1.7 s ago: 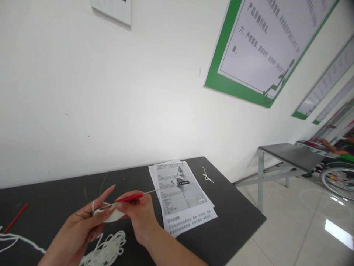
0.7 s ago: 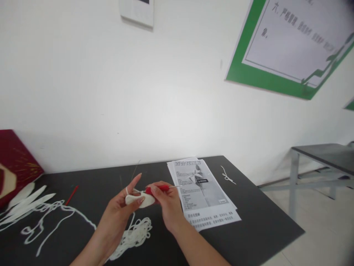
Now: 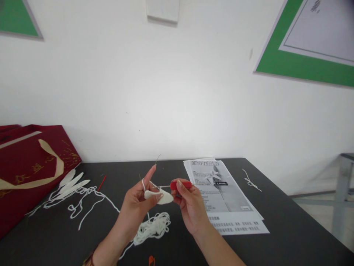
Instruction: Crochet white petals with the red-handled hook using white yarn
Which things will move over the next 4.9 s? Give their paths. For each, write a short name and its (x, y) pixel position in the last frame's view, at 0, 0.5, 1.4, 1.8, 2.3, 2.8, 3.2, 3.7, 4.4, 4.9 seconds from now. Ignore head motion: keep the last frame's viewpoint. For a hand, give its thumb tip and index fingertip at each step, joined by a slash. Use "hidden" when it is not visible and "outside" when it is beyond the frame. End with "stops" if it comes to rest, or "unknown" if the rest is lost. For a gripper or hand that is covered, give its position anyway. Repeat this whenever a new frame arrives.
red-handled crochet hook: (181, 185) (182, 187) (175, 194) (176, 193) (186, 192) (196, 199) (181, 230) (181, 219) (175, 223) (198, 203)
white crocheted petal with wire: (159, 197) (157, 196) (154, 197) (156, 199) (155, 224) (156, 224) (154, 205) (154, 196) (153, 193) (158, 208)
left hand: (162, 192)/(155, 167) (162, 191)/(150, 164) (154, 192)/(145, 163) (156, 195)/(148, 165) (161, 219)/(164, 179) (163, 218)/(166, 181) (158, 201)/(155, 174) (156, 190)/(144, 166) (155, 189)/(142, 165) (164, 204)/(160, 171)
right hand: (178, 181)/(175, 182) (177, 184)/(173, 185) (175, 191)/(172, 188) (177, 190)/(173, 187) (187, 187)/(182, 196) (190, 203)/(184, 207) (169, 224)/(161, 219) (174, 213)/(164, 207) (172, 224)/(160, 212) (188, 203)/(182, 204)

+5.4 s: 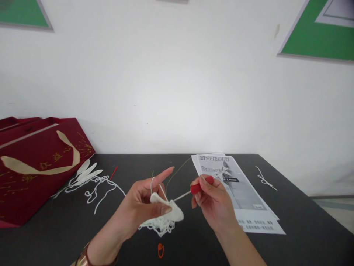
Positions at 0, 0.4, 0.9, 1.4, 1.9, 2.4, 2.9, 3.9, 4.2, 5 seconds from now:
red-handled crochet hook: (201, 185) (186, 185) (196, 187) (181, 215) (197, 194) (201, 201) (206, 205) (189, 183) (190, 184) (195, 190)
white crocheted petal with wire: (168, 208) (165, 191) (165, 191) (166, 188) (160, 195) (153, 209) (151, 223) (161, 188) (164, 188) (157, 186)
left hand: (173, 205)/(172, 169) (165, 192)/(169, 177) (166, 192)/(167, 170) (165, 184)/(159, 162) (159, 190)/(161, 161) (150, 206)/(164, 174) (149, 220)/(168, 187) (169, 185)/(167, 167) (171, 183)/(165, 166) (164, 184)/(163, 161)
right hand: (199, 178)/(194, 184) (188, 179)/(184, 180) (189, 181)/(183, 182) (181, 215)/(171, 205) (191, 194)/(187, 190) (195, 201)/(189, 199) (202, 207)/(195, 206) (187, 180)/(183, 178) (185, 180)/(182, 179) (188, 189)/(184, 185)

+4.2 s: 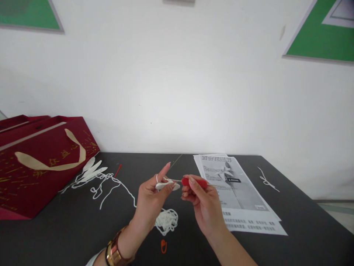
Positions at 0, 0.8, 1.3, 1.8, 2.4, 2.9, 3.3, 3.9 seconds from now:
red-handled crochet hook: (194, 183) (199, 188) (205, 192) (207, 201) (211, 193) (194, 181) stops
white crocheted petal with wire: (168, 186) (162, 183) (160, 187) (159, 188) (158, 192) (170, 187) (171, 192) (172, 193)
left hand: (175, 182)/(169, 164) (169, 182)/(167, 160) (166, 188)/(169, 161) (166, 189)/(164, 160) (165, 195)/(169, 164) (179, 188)/(177, 172) (179, 189)/(181, 185) (177, 190)/(174, 167)
right hand: (190, 179)/(185, 177) (192, 188)/(189, 184) (200, 190)/(196, 187) (197, 200)/(193, 195) (207, 192)/(202, 191) (194, 177)/(189, 177) (191, 175)/(186, 178) (190, 174)/(185, 177)

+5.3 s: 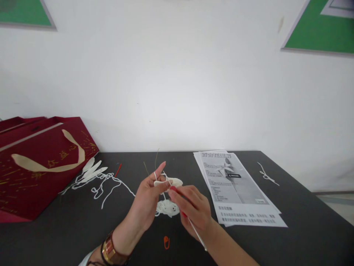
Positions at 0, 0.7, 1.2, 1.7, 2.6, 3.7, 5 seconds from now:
red-handled crochet hook: (180, 202) (186, 183) (201, 185) (206, 191) (204, 189) (186, 201) (181, 208)
white crocheted petal with wire: (169, 183) (167, 193) (168, 205) (168, 205) (167, 209) (165, 182) (166, 183)
left hand: (171, 180)/(165, 162) (172, 190)/(172, 168) (175, 203)/(171, 206) (175, 203)/(171, 204) (174, 206)/(169, 206) (168, 178)/(160, 159) (167, 180)/(158, 155)
right hand: (180, 201)/(170, 191) (189, 177)/(184, 178) (199, 181)/(193, 187) (199, 190)/(193, 192) (200, 186)/(193, 191) (184, 199)/(173, 193) (180, 211)/(171, 204)

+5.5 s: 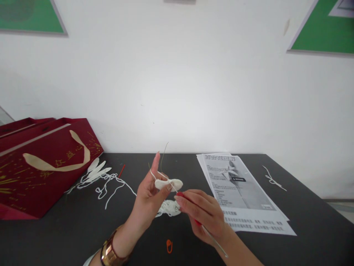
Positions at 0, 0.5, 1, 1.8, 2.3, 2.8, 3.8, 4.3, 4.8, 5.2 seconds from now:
red-handled crochet hook: (189, 208) (183, 208) (197, 204) (200, 180) (195, 180) (196, 181) (197, 182) (187, 210) (202, 190) (207, 193)
white crocheted petal with wire: (169, 184) (169, 183) (168, 185) (173, 191) (174, 188) (172, 190) (171, 187) (171, 185) (167, 192) (165, 201)
left hand: (171, 182)/(156, 154) (172, 181)/(158, 155) (173, 184)/(167, 156) (175, 191)/(177, 167) (175, 187)/(174, 166) (174, 187)/(172, 162) (173, 185)/(168, 160) (170, 180)/(163, 159) (168, 186)/(166, 157) (165, 195)/(172, 164)
right hand: (190, 209)/(177, 199) (185, 212)/(172, 200) (191, 201)/(182, 196) (199, 175)/(194, 177) (194, 175)/(189, 176) (194, 176)/(190, 177) (195, 177)/(189, 177) (185, 211)/(176, 200) (196, 190)/(192, 188) (201, 193)/(196, 193)

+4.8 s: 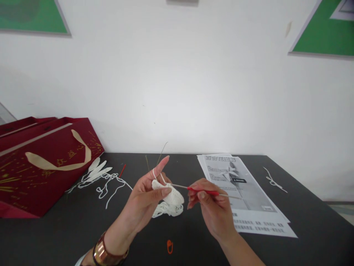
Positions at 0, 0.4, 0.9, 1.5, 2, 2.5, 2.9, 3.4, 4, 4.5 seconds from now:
red-handled crochet hook: (204, 191) (209, 194) (213, 197) (197, 183) (197, 186) (190, 206) (201, 194) (208, 191) (200, 185) (194, 185)
white crocheted petal with wire: (169, 193) (167, 202) (164, 214) (173, 190) (172, 190) (174, 189) (171, 195) (168, 201) (169, 194) (175, 190)
left hand: (170, 186)/(168, 158) (167, 195)/(173, 165) (166, 209)/(181, 177) (174, 191)/(179, 170) (177, 184)/(174, 165) (176, 186)/(175, 167) (172, 188)/(172, 162) (170, 193)/(173, 167) (175, 192)/(176, 169) (177, 183)/(174, 166)
right hand: (197, 191)/(193, 189) (203, 194)/(197, 194) (209, 198)/(204, 198) (196, 180)/(190, 179) (193, 180)/(187, 180) (187, 205)/(180, 197) (194, 193)/(190, 191) (203, 191)/(198, 190) (199, 179)/(193, 181) (188, 183)/(185, 181)

